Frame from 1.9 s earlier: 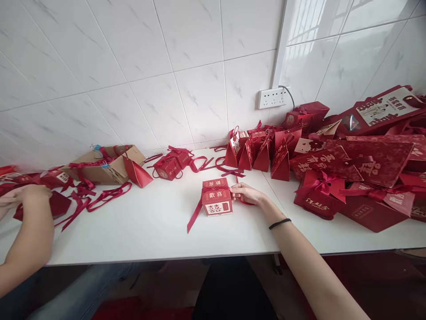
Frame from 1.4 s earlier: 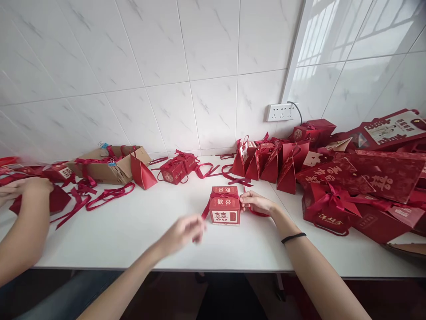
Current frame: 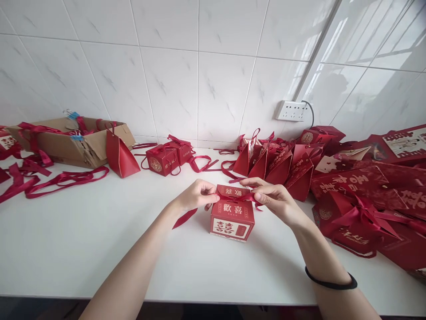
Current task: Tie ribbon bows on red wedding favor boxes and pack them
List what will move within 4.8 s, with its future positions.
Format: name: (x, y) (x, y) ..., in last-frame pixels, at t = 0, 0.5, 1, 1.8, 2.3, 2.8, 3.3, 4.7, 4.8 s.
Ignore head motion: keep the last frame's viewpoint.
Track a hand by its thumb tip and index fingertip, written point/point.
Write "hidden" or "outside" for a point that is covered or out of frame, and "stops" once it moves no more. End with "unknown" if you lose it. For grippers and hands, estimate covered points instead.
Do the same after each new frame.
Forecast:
red favor box with ribbon and white label: (232, 213) (235, 221) (234, 222) (232, 222) (233, 223) (233, 224) (233, 223) (228, 228) (228, 228)
left hand: (220, 200)/(203, 199) (211, 205)/(221, 195) (236, 195)/(230, 203) (228, 193)/(229, 195) (236, 200)/(232, 208) (234, 194)/(233, 205) (232, 193)/(228, 210) (213, 203)/(210, 211) (211, 204)/(209, 210)
right hand: (254, 193)/(252, 207) (237, 194)/(240, 210) (233, 197)/(230, 199) (236, 194)/(236, 200) (237, 195)/(235, 199) (243, 202)/(243, 204) (239, 199)/(238, 205) (251, 208)/(247, 214) (253, 209)/(248, 215)

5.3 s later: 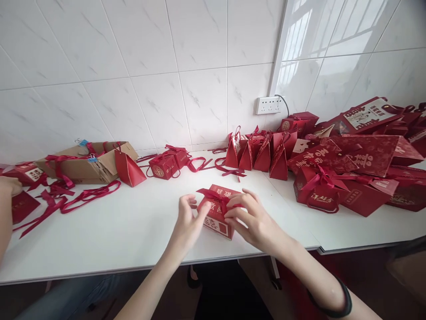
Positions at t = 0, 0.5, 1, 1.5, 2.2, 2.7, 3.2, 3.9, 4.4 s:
left hand: (205, 199)/(194, 198) (209, 178)/(209, 177) (201, 202)/(190, 200) (207, 200)/(207, 196) (227, 243)/(235, 236) (223, 214)/(230, 201) (201, 192)/(208, 190) (213, 194)/(211, 198) (207, 198)/(208, 198)
right hand: (230, 217)/(227, 220) (249, 213)/(244, 217) (241, 192)/(248, 208) (248, 216)/(250, 218) (241, 236)/(239, 238) (243, 233)/(238, 236) (255, 203)/(254, 203) (238, 191)/(245, 203) (237, 193)/(244, 207)

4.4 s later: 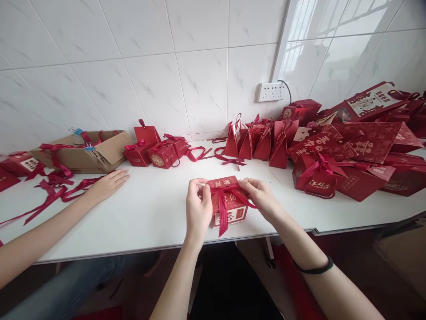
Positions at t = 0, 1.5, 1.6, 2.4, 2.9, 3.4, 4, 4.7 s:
red favor box with ribbon and white label: (227, 201) (227, 204) (229, 206) (232, 225) (234, 229) (232, 229) (230, 229) (233, 227)
left hand: (207, 184)/(207, 185) (232, 208)/(211, 181) (236, 213)/(212, 182) (207, 215)/(210, 220) (213, 213)/(214, 216) (213, 204)/(216, 220) (230, 226)/(210, 211) (226, 212)/(207, 194)
right hand: (236, 179)/(243, 193) (237, 203)/(248, 199) (243, 201)/(254, 210) (252, 210)/(258, 223) (251, 208)/(259, 219) (247, 209)/(256, 220) (245, 209)/(258, 227) (245, 232)/(272, 255)

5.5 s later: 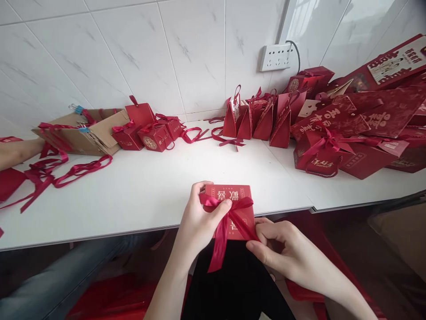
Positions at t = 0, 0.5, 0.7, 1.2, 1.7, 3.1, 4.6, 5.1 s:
red favor box with ribbon and white label: (229, 212) (226, 210) (226, 211) (229, 212) (231, 209) outside hidden outside
left hand: (230, 197)/(214, 186) (228, 195)/(206, 179) (212, 192)/(203, 203) (209, 198)/(202, 222) (229, 209)/(210, 189) unknown
right hand: (247, 240)/(277, 255) (241, 197)/(260, 216) (241, 197)/(256, 218) (248, 190)/(263, 211) (264, 199)/(257, 182) unknown

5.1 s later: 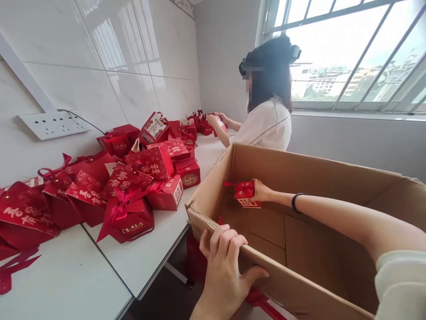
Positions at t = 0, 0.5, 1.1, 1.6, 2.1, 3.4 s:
red favor box with ribbon and white label: (247, 194) (234, 197) (251, 193) outside outside hidden
large open cardboard carton: (306, 231) (282, 214) (299, 231) (349, 278) outside (307, 294)
left hand: (270, 265)/(246, 243) (265, 263)/(246, 246) (256, 246)/(245, 222) outside unknown
right hand: (249, 201)/(248, 183) (234, 194)/(235, 190) (257, 199)/(259, 183) outside outside unknown

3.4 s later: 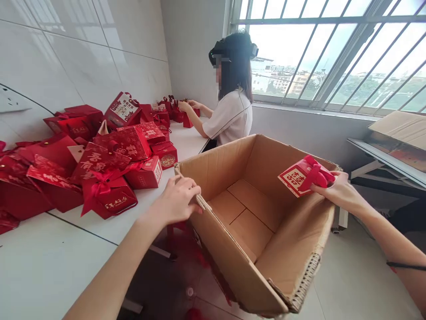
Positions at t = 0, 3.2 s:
left hand: (198, 204)/(197, 200) (219, 230)/(208, 241)

